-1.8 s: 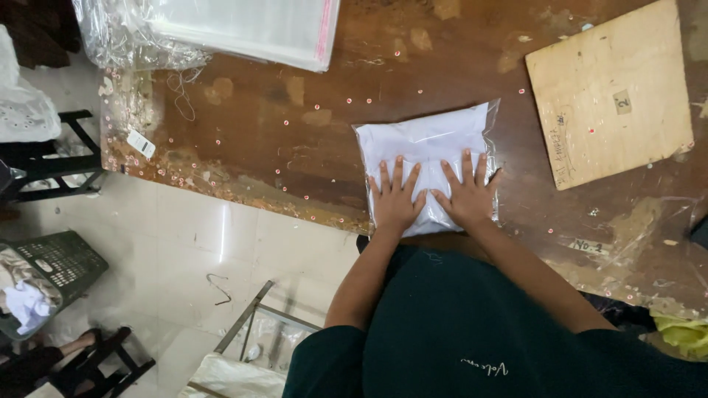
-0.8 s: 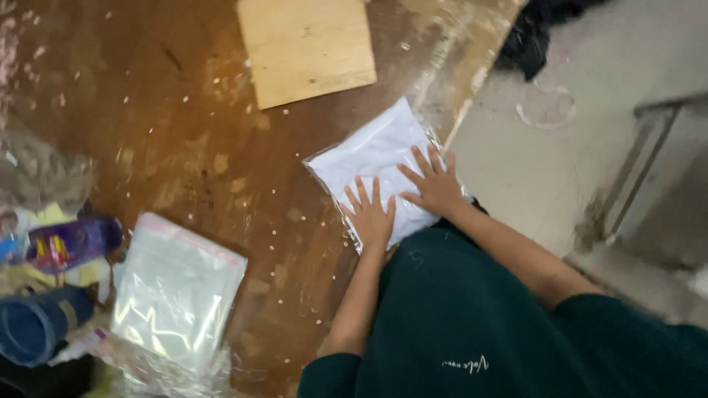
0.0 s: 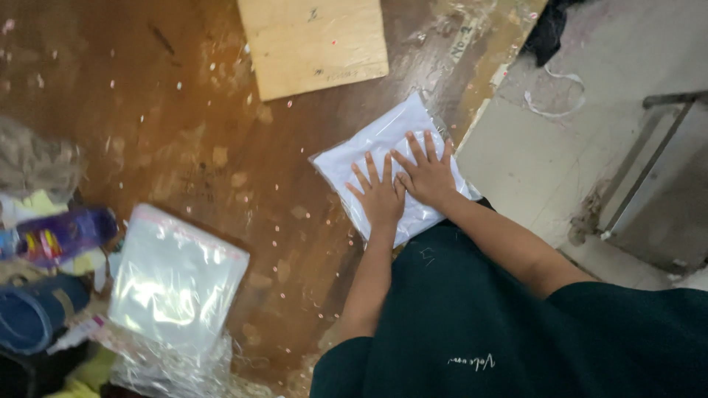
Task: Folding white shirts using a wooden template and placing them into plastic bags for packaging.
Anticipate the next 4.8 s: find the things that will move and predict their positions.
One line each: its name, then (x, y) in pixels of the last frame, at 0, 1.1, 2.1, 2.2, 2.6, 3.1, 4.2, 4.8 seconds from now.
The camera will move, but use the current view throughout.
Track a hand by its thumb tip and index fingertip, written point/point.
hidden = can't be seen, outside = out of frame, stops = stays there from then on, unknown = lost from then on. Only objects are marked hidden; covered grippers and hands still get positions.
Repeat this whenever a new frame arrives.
packaged white shirt in clear bag: (393, 169) hidden outside outside hidden hidden hidden hidden
left hand: (397, 181)/(388, 156) (370, 309)/(359, 294) (705, 264)/outside outside outside outside outside outside
right hand: (398, 174)/(391, 152) (237, 160)/(241, 149) (682, 251)/(690, 231) outside outside outside outside outside

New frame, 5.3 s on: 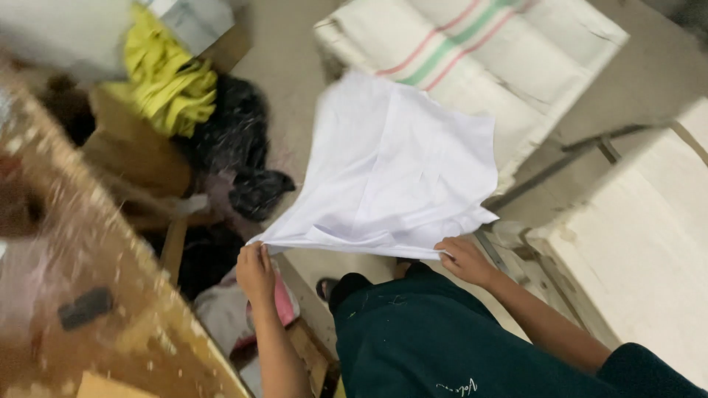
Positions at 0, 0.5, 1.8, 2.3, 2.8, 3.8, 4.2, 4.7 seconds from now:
white short-sleeved collared shirt: (393, 171) (281, 292) outside outside outside outside outside outside
square wooden folding board: (111, 388) (111, 388) (111, 388) (111, 388) outside outside outside outside
left hand: (262, 245)/(260, 246) (242, 385)/(241, 382) outside outside outside outside outside outside
right hand: (439, 255)/(433, 250) (311, 204)/(311, 204) outside outside outside outside outside outside

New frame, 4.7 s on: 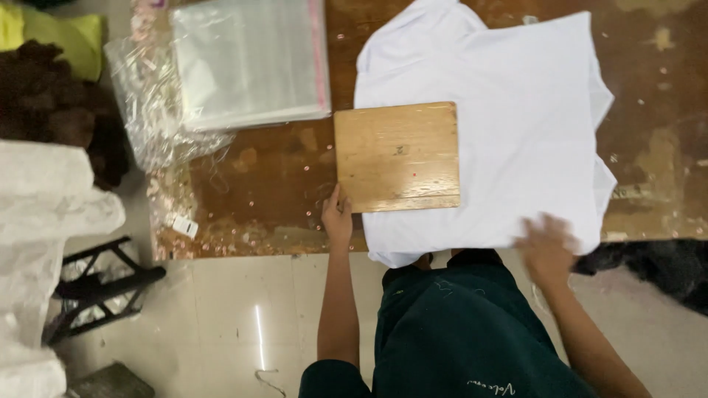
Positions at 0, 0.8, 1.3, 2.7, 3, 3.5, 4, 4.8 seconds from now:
white short-sleeved collared shirt: (492, 133) (503, 170) (506, 164) (516, 105) (502, 94) (493, 80) (501, 94) (487, 141)
square wooden folding board: (397, 157) (374, 145) stops
left hand: (346, 200)/(335, 185) (413, 289)/(408, 281) (394, 215)/(397, 214) (439, 188)/(438, 167) (434, 173)/(431, 157) (406, 14)/outside (397, 69)/(386, 64) (410, 149)/(398, 144)
right hand: (519, 241)/(530, 221) (569, 251)/(548, 245) (604, 218)/(602, 215) (553, 173)/(553, 150) (566, 150)/(570, 128) (563, 16)/outside (581, 64)/(582, 52) (502, 125)/(502, 116)

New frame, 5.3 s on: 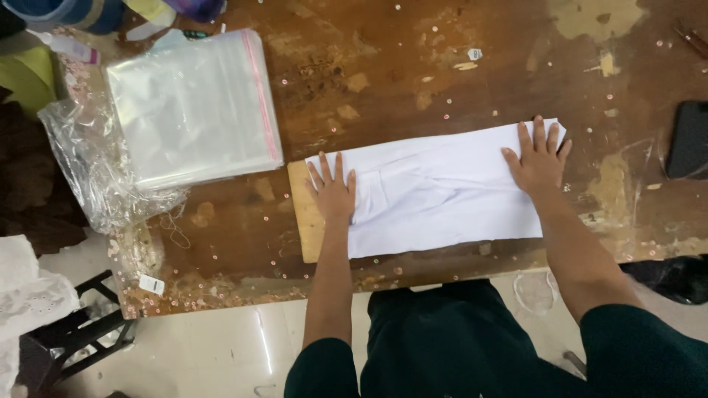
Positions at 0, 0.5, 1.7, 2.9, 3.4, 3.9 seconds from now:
white short-sleeved collared shirt: (437, 188) (440, 184) (357, 212) (347, 206) (384, 208) (382, 206)
square wooden folding board: (304, 212) (304, 212) (301, 206) (384, 196) (445, 229) (443, 231)
left hand: (352, 171)/(338, 153) (464, 208)/(452, 184) (326, 263)/(332, 255) (340, 288)/(336, 292) (393, 285)/(386, 274) (384, 272)/(369, 264)
right hand: (501, 147)/(517, 122) (537, 131)/(543, 111) (327, 162)/(322, 158) (376, 144)/(365, 133) (453, 176)/(442, 167) (443, 181)/(446, 170)

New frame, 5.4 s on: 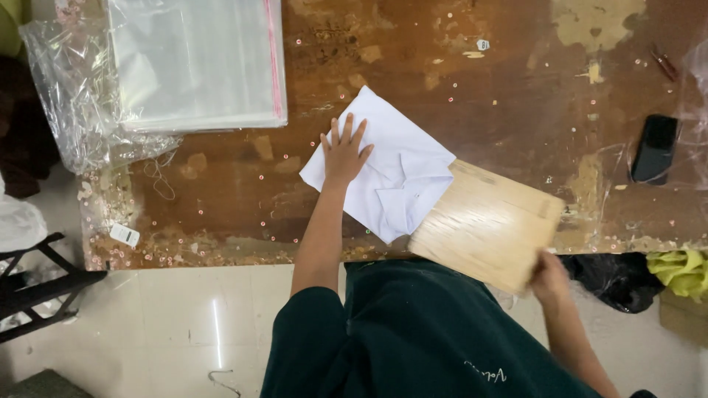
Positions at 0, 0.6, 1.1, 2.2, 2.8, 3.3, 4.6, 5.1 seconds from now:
white short-sleeved collared shirt: (382, 166) (380, 165) (379, 177) (393, 173) (359, 166) (359, 160) (494, 210) (427, 196)
square wooden folding board: (487, 224) (501, 102) stops
clear plastic bag: hidden hidden hidden hidden hidden (181, 34) (366, 138) (369, 114)
left hand: (371, 147)/(364, 123) (373, 207)/(352, 197) (399, 220)/(371, 227) (377, 191)/(379, 179) (322, 101)/(322, 96) (246, 79)/(244, 79) (420, 197)/(426, 176) (400, 141)/(418, 140)
right hand: (538, 254)/(531, 253) (519, 172)/(514, 176) (411, 158)/(418, 146) (382, 184)/(393, 176) (361, 176)/(364, 173) (361, 169)/(366, 170) (482, 232)/(493, 230) (437, 227)/(438, 216)

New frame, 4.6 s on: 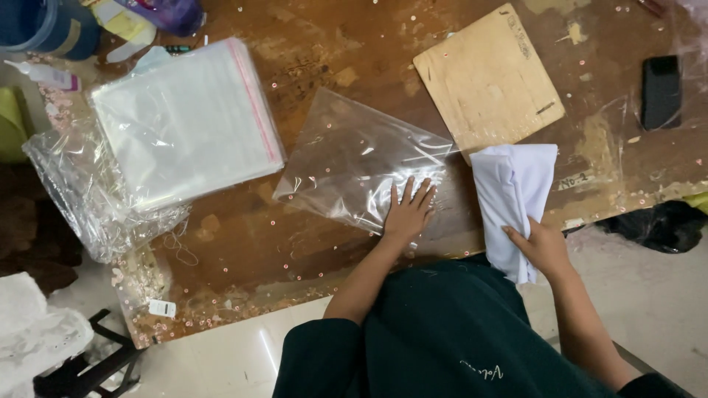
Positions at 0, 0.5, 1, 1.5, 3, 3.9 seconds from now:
white short-sleeved collared shirt: (512, 205) (441, 208) (408, 178) (397, 143) (405, 153) (427, 134)
clear plastic bag: (365, 166) (362, 148) (376, 154) (394, 156) (406, 159) (429, 142)
left hand: (434, 210)/(434, 187) (399, 166)/(417, 160) (457, 230)/(466, 215) (474, 253)/(492, 236) (435, 191)/(404, 175) (394, 211)/(374, 191)
right hand: (506, 230)/(516, 224) (459, 237)/(457, 225) (432, 211)/(436, 203) (402, 173)/(408, 162) (451, 211)/(437, 196) (492, 174)/(494, 173)

